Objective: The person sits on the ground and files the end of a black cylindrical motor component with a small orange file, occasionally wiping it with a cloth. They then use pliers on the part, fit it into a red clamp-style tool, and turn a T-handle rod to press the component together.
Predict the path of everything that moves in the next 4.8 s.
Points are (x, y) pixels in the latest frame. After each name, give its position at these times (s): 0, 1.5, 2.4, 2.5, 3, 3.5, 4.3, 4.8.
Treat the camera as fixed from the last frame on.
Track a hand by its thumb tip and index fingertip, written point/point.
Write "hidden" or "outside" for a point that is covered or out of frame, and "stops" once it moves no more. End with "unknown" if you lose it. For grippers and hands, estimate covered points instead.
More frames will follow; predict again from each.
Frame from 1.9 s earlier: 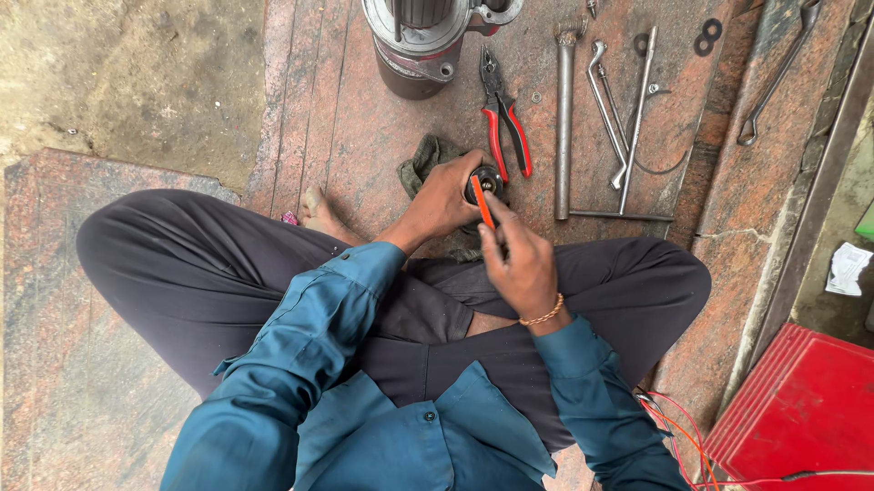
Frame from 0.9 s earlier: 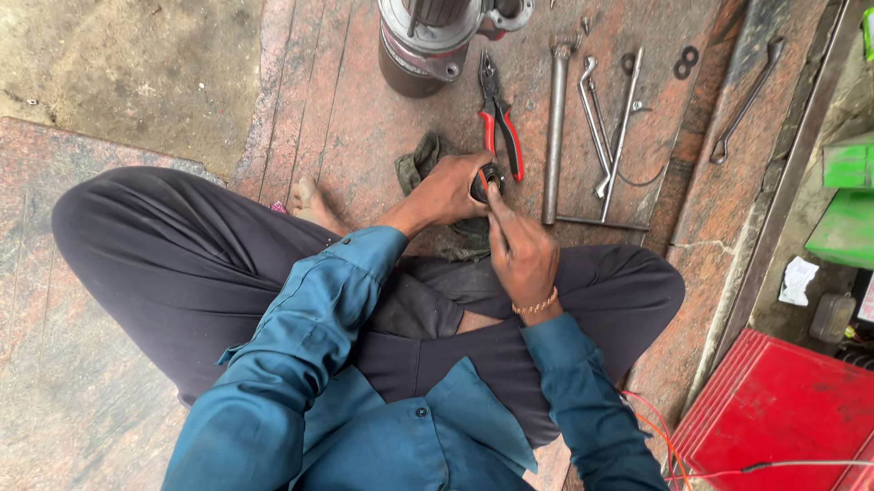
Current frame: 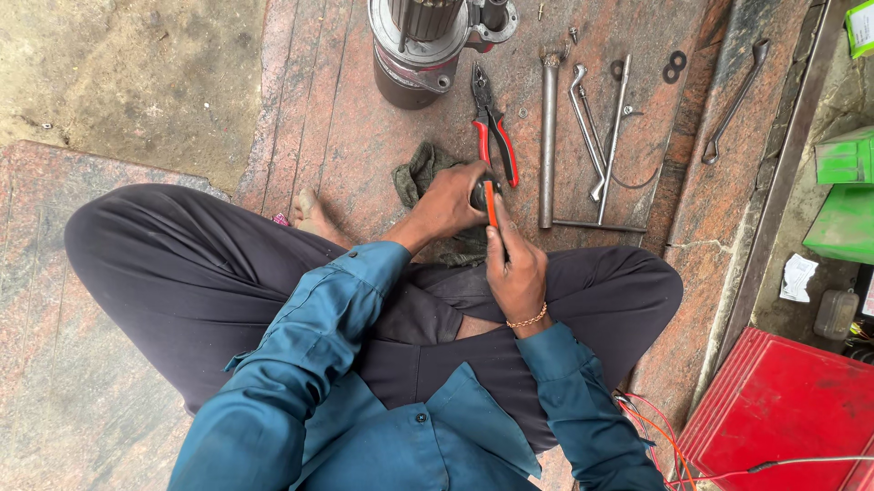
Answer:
small orange file: (490, 206) (471, 200) (463, 198) (469, 204) stops
left hand: (499, 209)/(491, 179) (486, 206)/(470, 181) (488, 211)/(472, 185) (483, 211)/(471, 185) (478, 202)/(480, 175) (477, 205)/(470, 182) (477, 207)/(476, 181) (471, 201)/(470, 182)
right hand: (491, 230)/(500, 194) (471, 231)/(473, 197) (466, 230)/(465, 198) (472, 233)/(473, 200) (472, 231)/(474, 197) (483, 228)/(471, 203) (479, 225)/(476, 200) (472, 233)/(472, 202)

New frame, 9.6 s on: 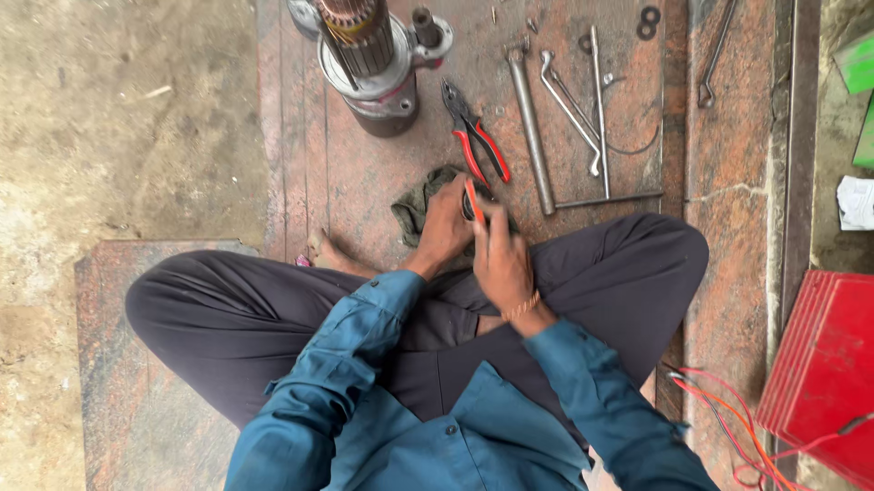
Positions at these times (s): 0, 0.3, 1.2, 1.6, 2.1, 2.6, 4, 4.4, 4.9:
black cylindrical motor component: (471, 202) (471, 203) (458, 197) (443, 189) (461, 194) (456, 187) (468, 192) stops
small orange file: (475, 203) (476, 199) (508, 177) (513, 183) (479, 221) (467, 210) stops
left hand: (481, 202)/(472, 187) (484, 204)/(475, 189) (481, 211)/(462, 189) (473, 206)/(451, 176) (481, 210)/(465, 179) (483, 203)/(467, 185) (481, 203)/(472, 181) stops
right hand: (473, 227)/(477, 203) (477, 225)/(484, 203) (508, 198)/(514, 174) (517, 200)/(512, 176) (480, 227)/(475, 206) stops

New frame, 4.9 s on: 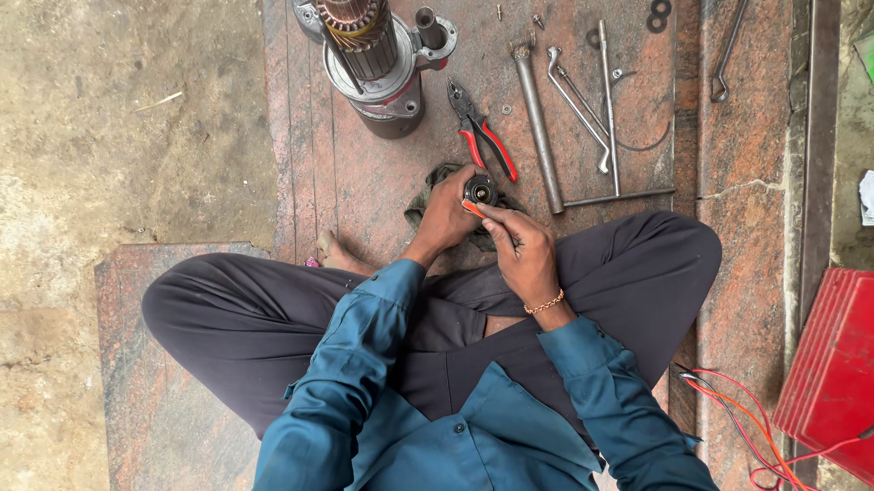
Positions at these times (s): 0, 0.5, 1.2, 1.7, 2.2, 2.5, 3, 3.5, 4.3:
black cylindrical motor component: (478, 191) (479, 191) (492, 179) (481, 175) (474, 187) (484, 198) stops
small orange file: (475, 210) (475, 208) (505, 198) (503, 204) (490, 214) (481, 205) (481, 212) (480, 208) (476, 214)
left hand: (489, 204)/(481, 179) (492, 207)/(485, 179) (512, 192)/(501, 160) (498, 191)/(480, 162) (500, 196)/(469, 169) (497, 206)/(485, 177) (491, 196)/(479, 174) (493, 205)/(482, 182) (496, 205)/(478, 181)
right hand: (487, 221)/(484, 205) (486, 220)/(482, 202) (505, 202)/(501, 186) (502, 206)/(501, 189) (493, 216)/(487, 198) (494, 218)/(488, 200) (493, 218)/(487, 202) (491, 220)/(487, 200) (490, 227)/(486, 207)

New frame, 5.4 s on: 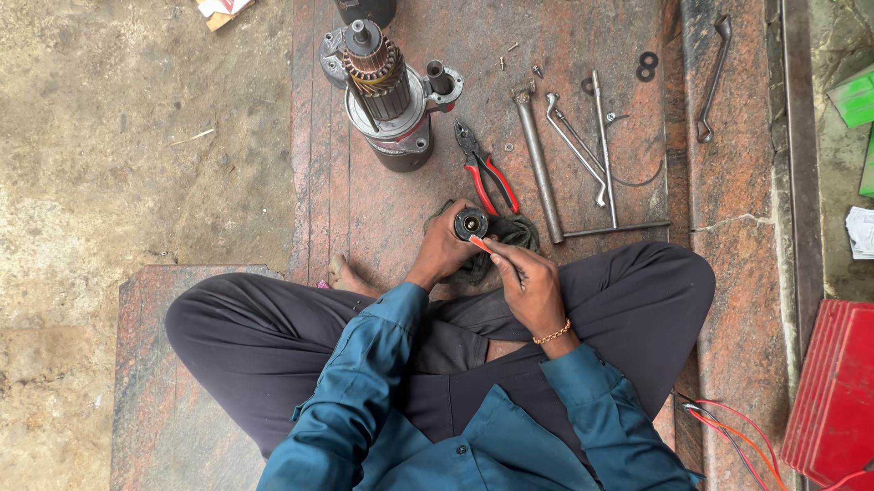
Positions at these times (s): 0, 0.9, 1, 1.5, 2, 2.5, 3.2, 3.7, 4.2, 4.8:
small orange file: (482, 245) (477, 247) (480, 245) (486, 251) (476, 243) (479, 233) (517, 228) (504, 232) (495, 232) (491, 230)
left hand: (494, 239)/(478, 221) (490, 239)/(482, 222) (490, 233)/(483, 217) (495, 230)/(479, 218) (492, 230)/(480, 218) (485, 230)/(482, 224) (482, 247)/(463, 208) (494, 256)/(476, 218) (491, 257)/(478, 230) (483, 258)/(477, 229)
right hand: (496, 257)/(490, 240) (491, 257)/(485, 240) (491, 255)/(486, 239) (493, 260)/(490, 242) (489, 258)/(486, 240) (486, 251)/(485, 236) (519, 232)/(519, 222) (516, 239)/(507, 230) (504, 236)/(491, 226) (502, 237)/(487, 228)

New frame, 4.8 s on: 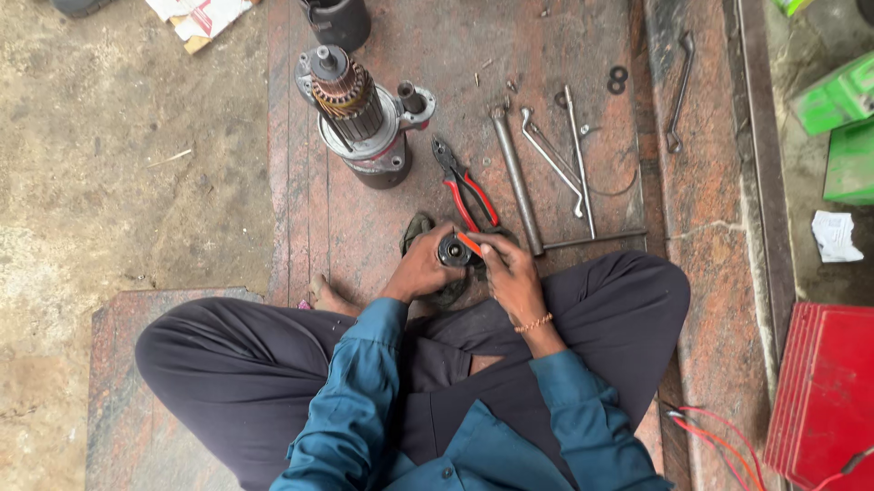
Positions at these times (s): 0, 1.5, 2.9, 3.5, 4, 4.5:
black cylindrical motor component: (455, 251) (455, 251) (411, 263) (406, 257) (426, 273) (402, 307)
small orange file: (471, 244) (530, 218) hidden (613, 142) stops
dark green cloth: (455, 285) (455, 285) (455, 285) (415, 244) (401, 224) (422, 242)
left hand: (466, 271)/(460, 243) (480, 271)/(469, 234) (441, 283)/(403, 229) (421, 277)/(415, 205) (428, 299)/(441, 204) (416, 313)/(453, 224)
right hand: (484, 250)/(470, 241) (545, 220)/(534, 206) (525, 231)/(537, 204) (497, 230)/(494, 217) (462, 258)/(451, 254) (442, 289)/(425, 277)

